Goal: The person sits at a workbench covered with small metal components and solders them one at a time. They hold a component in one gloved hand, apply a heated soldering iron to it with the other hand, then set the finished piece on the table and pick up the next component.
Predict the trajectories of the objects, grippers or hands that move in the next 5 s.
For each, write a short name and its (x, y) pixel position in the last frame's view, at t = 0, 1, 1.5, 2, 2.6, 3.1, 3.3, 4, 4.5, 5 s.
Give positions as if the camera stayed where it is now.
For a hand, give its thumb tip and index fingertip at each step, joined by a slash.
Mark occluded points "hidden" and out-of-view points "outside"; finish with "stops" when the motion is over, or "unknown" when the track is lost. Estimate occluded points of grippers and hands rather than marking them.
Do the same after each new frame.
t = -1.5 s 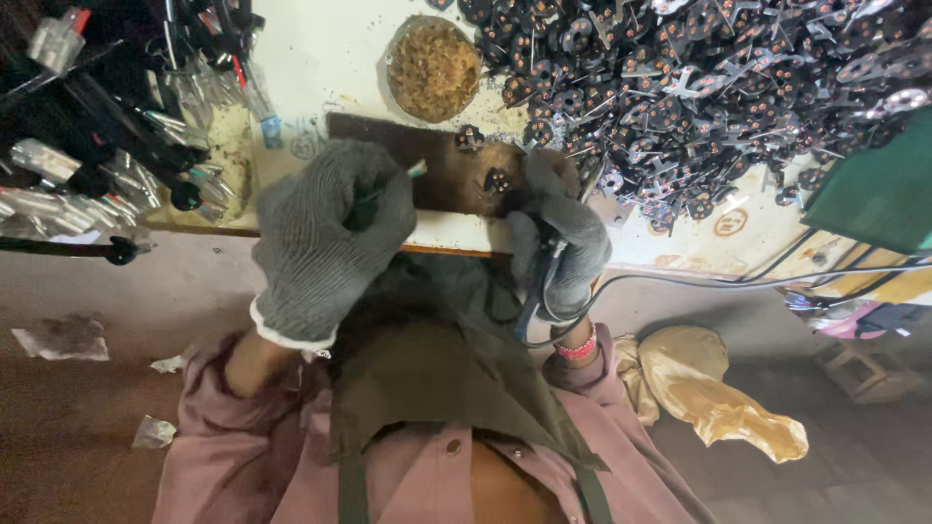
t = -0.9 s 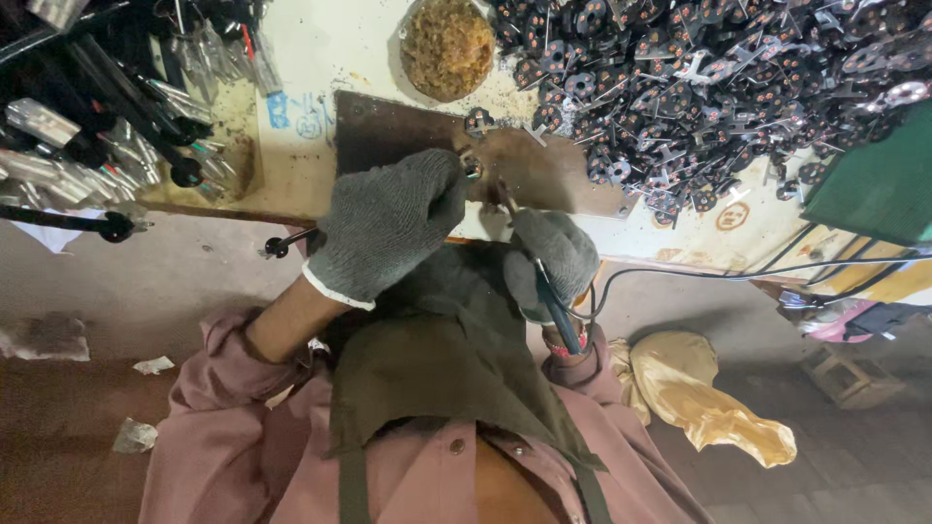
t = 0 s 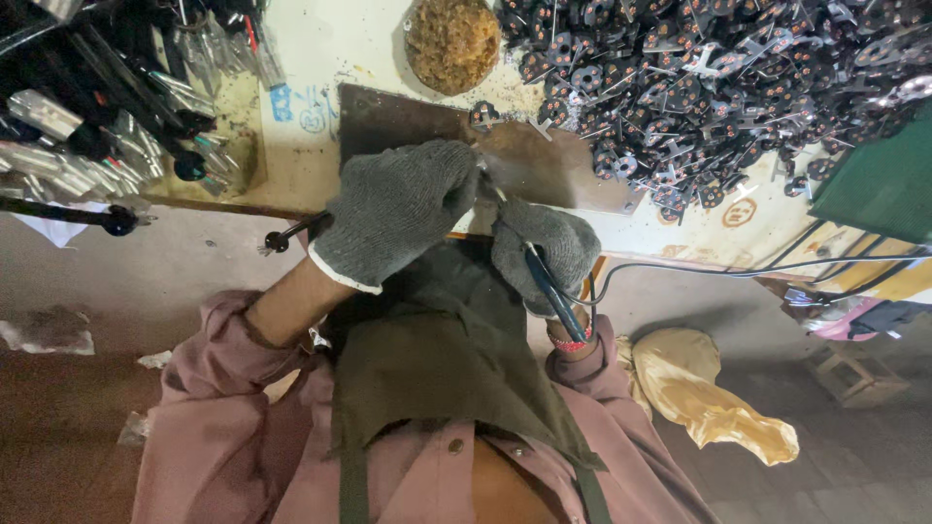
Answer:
blue-handled soldering iron: (530, 255) (526, 260) (523, 265) (607, 307) (528, 221) (495, 253) (539, 243) (564, 236) (562, 241) (523, 232)
black cable with red and green wires: (364, 201) (364, 203) (363, 205) (340, 202) (359, 201) (377, 218) (381, 208) (401, 222) (327, 119) (397, 221)
small black disc with metal contacts: (479, 164) hidden hidden (455, 166) (470, 164) (482, 163) (485, 160) (478, 164) outside (479, 183)
left hand: (468, 177)/(458, 175) (465, 187)/(463, 178) (461, 200)/(456, 191) (450, 178)/(441, 175) (465, 194)/(454, 177) (467, 167)/(446, 165) (469, 171)/(444, 164) (465, 213)/(465, 203) (407, 72)/(393, 72) (465, 229)/(458, 214)
right hand: (503, 235)/(514, 218) (497, 240)/(507, 225) (493, 246)/(505, 233) (573, 260)/(578, 228) (502, 175)/(525, 167) (482, 231)/(488, 215) (492, 224)/(523, 203) (493, 202)/(542, 188) (508, 205)/(536, 193) (473, 221)/(501, 184)

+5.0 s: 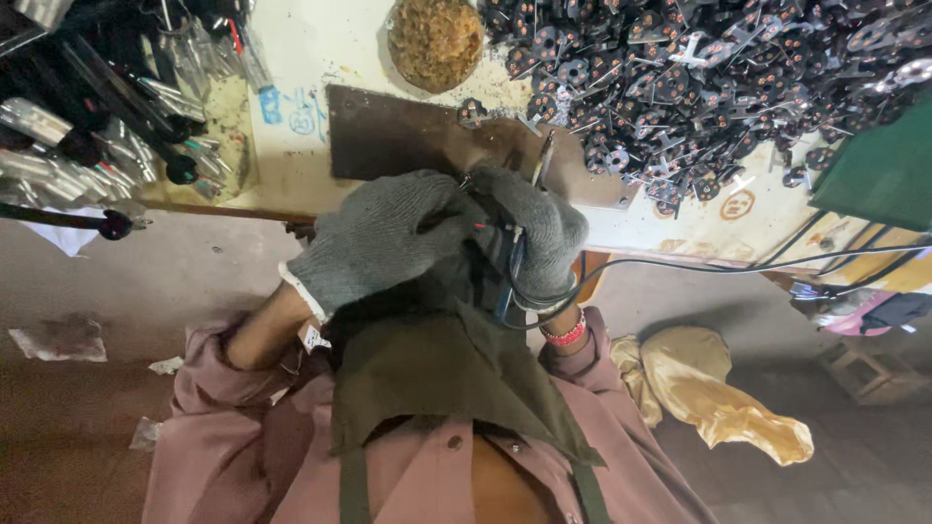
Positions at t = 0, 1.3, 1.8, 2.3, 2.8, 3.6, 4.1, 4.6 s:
blue-handled soldering iron: (520, 230) (519, 223) (516, 262) (513, 261) (520, 265) (513, 258) (564, 241) (532, 189)
black cable with red and green wires: (393, 221) (359, 208) (357, 207) (359, 209) (361, 210) (360, 210) (359, 207) (332, 201)
small black disc with metal contacts: (469, 180) hidden (465, 174) (463, 173) (468, 178) (465, 178) (465, 175) (430, 164)
left hand: (461, 228)/(454, 214) (446, 196)/(440, 171) (452, 196)/(448, 173) (452, 189)/(448, 174) (457, 195)/(449, 180) (454, 198)/(445, 187) (455, 193)/(450, 180) (416, 176)/(407, 171)
right hand: (470, 221)/(496, 182) (471, 205)/(488, 168) (489, 250)/(503, 231) (480, 242)/(496, 231) (491, 259)/(506, 237) (479, 253)/(494, 227) (547, 243)/(551, 220) (501, 160)/(522, 141)

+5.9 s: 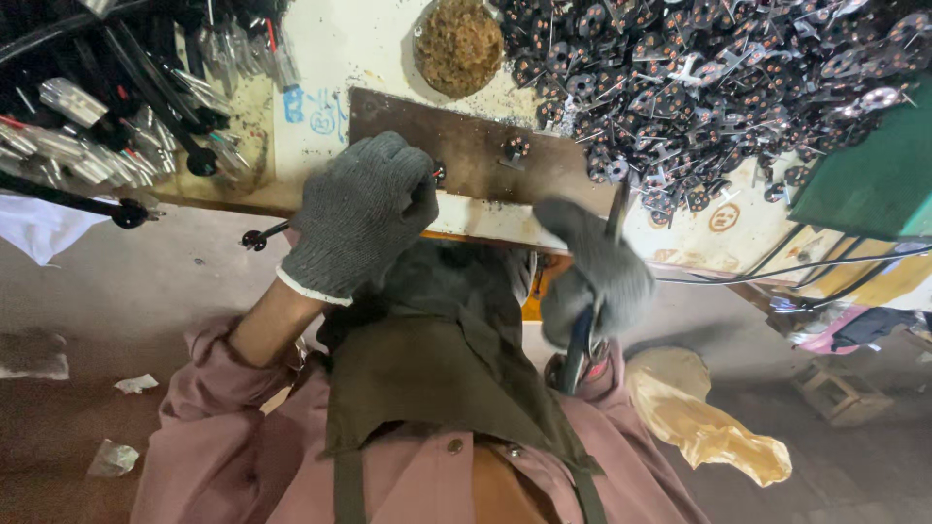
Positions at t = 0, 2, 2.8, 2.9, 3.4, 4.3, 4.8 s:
blue-handled soldering iron: (597, 284) (564, 225) (565, 250) (502, 256) (552, 242) (551, 254) (575, 245)
black cable with red and green wires: hidden hidden (398, 267) (402, 238) (417, 236) stops
left hand: (425, 184)/(419, 182) outside (422, 277)/(425, 238) (440, 247)/(442, 225) (451, 233)/(453, 215) (457, 235)/(458, 221) (470, 237)/(466, 222)
right hand: (533, 225)/(534, 223) (542, 189)/(554, 175) (511, 215)/(520, 200) (501, 212)/(514, 197) (488, 226)/(532, 197) (497, 249)/(530, 213) (499, 236)/(552, 200)

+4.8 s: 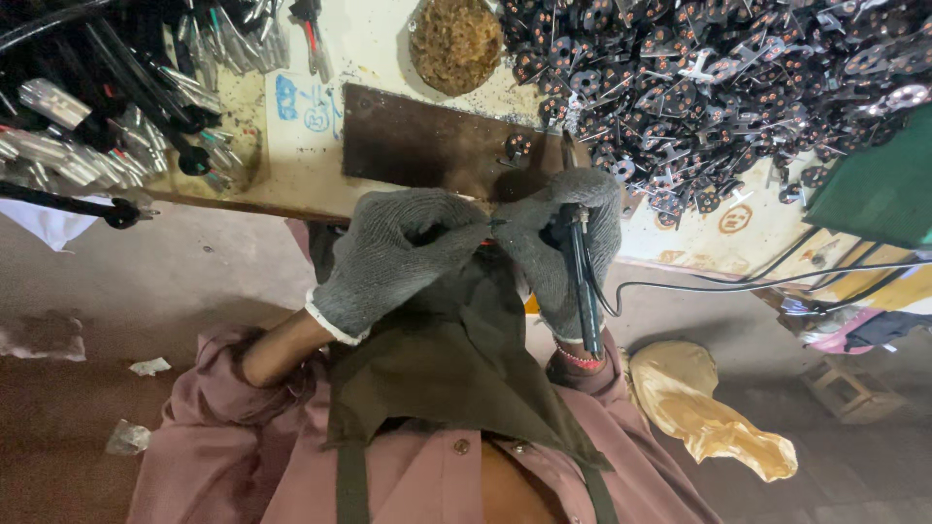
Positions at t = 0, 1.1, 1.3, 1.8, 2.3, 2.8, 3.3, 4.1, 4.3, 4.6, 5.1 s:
blue-handled soldering iron: (578, 245) (560, 268) (534, 269) (516, 266) (522, 260) (522, 264) (520, 265) (523, 259) (603, 264) (580, 273) (514, 228)
black cable with red and green wires: (422, 236) (380, 206) (381, 205) (381, 212) (382, 207) (381, 208) (380, 210) (381, 209) (371, 208) (379, 211) (379, 213)
small black disc with metal contacts: (517, 147) (517, 147) (517, 147) (517, 147) hidden hidden hidden hidden (468, 170) (479, 178) (478, 172)
left hand: (470, 235)/(467, 220) (450, 192)/(445, 175) (453, 186)/(450, 171) (462, 186)/(456, 181) (470, 181)/(461, 172) (466, 186)/(456, 179) (462, 193)/(458, 182) (464, 198)/(456, 184) (456, 187)/(447, 185) (466, 198)/(455, 193) (471, 205)/(455, 189)
right hand: (501, 233)/(556, 198) (489, 235)/(521, 206) (507, 258)/(521, 233) (482, 255)/(503, 234) (490, 244)/(508, 224) (490, 255)/(509, 235) (480, 252)/(500, 229) (499, 245)/(521, 224) (570, 237)/(576, 226) (552, 246)/(564, 230) (496, 188)/(513, 181)

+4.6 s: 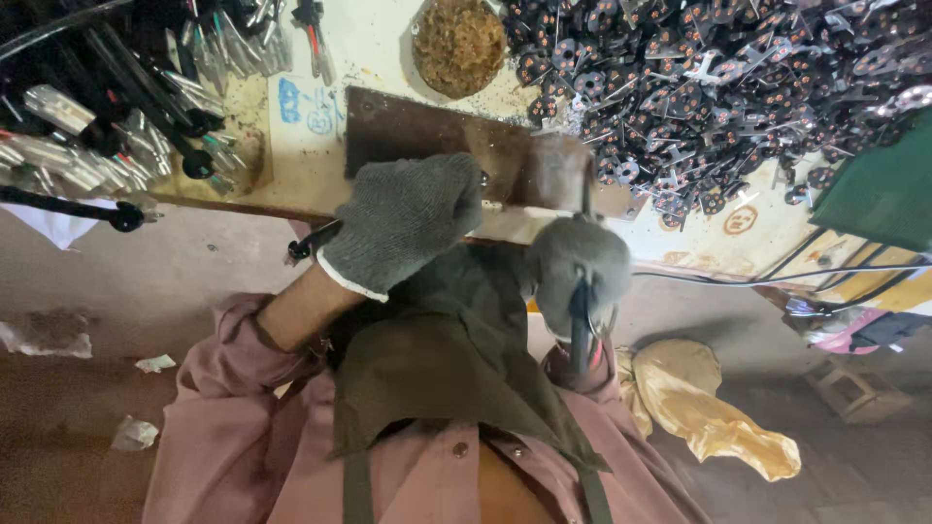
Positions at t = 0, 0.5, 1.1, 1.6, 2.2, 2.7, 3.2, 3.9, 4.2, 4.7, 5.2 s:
blue-handled soldering iron: (582, 274) (516, 229) (544, 255) (552, 246) (563, 245) (572, 254) (523, 242) (530, 234) (533, 227) (541, 268) (526, 273)
black cable with red and green wires: (382, 213) (382, 214) (399, 209) (404, 229) (411, 231) (336, 139) (405, 237) (390, 212) stops
small black disc with metal contacts: (482, 179) (480, 174) (478, 167) (470, 166) (466, 163) (471, 177) (477, 191) (479, 186) stops
left hand: (469, 199)/(458, 193) (473, 206)/(458, 190) (477, 189)/(451, 180) (460, 226)/(464, 211) (464, 229)/(460, 219) (416, 95)/(406, 92) (463, 238)/(456, 219) (468, 206)/(465, 189) (467, 193)/(460, 179) (468, 190)/(459, 178) (469, 200)/(467, 177)
right hand: (555, 247)/(567, 230) (499, 189)/(516, 182) (536, 253)/(537, 216) (485, 232)/(521, 215) (501, 224)/(547, 199) (528, 234)/(569, 201) (491, 216)/(511, 196) (478, 209)/(509, 180) (475, 204)/(508, 171) (526, 259)/(539, 227) (504, 264)/(517, 240)

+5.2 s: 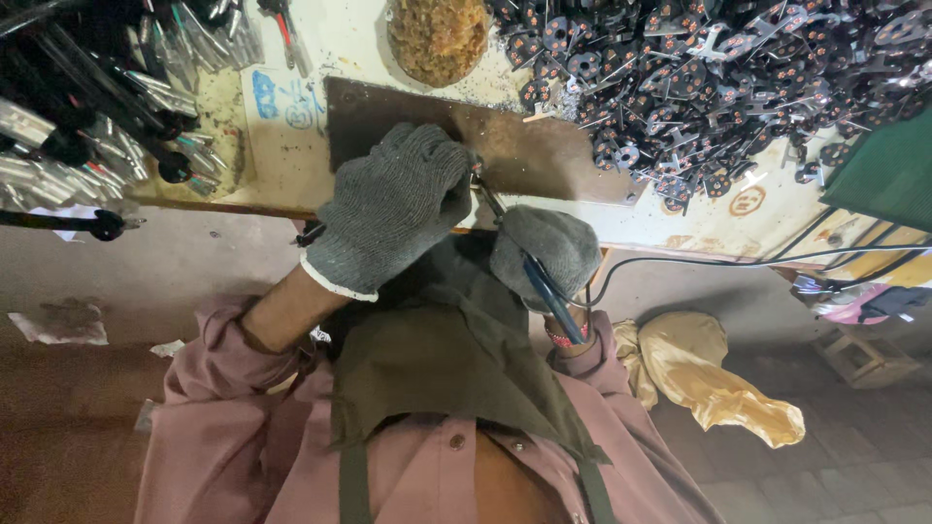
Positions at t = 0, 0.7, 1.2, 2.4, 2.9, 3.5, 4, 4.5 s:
blue-handled soldering iron: (526, 258) (519, 261) (524, 251) (527, 252) (582, 241) (542, 173) (462, 140) (445, 168)
black cable with red and green wires: (386, 201) (388, 207) (387, 202) (393, 204) (391, 201) (361, 180) (317, 146) (303, 128)
small black disc with metal contacts: (476, 169) (477, 163) hidden hidden (480, 165) (443, 154) (370, 120) hidden
left hand: (464, 187)/(461, 163) (466, 201)/(466, 174) (463, 187)/(466, 163) (470, 195)/(469, 168) (461, 190)/(464, 168) (424, 174)/(425, 157) (361, 126)/(352, 126) (350, 117)/(334, 114)
right hand: (503, 249)/(516, 225) (487, 242)/(505, 226) (493, 235)/(510, 223) (494, 240)/(510, 223) (551, 234)/(569, 216) (535, 132)/(524, 90) (450, 116)/(471, 42) (430, 131)/(476, 72)

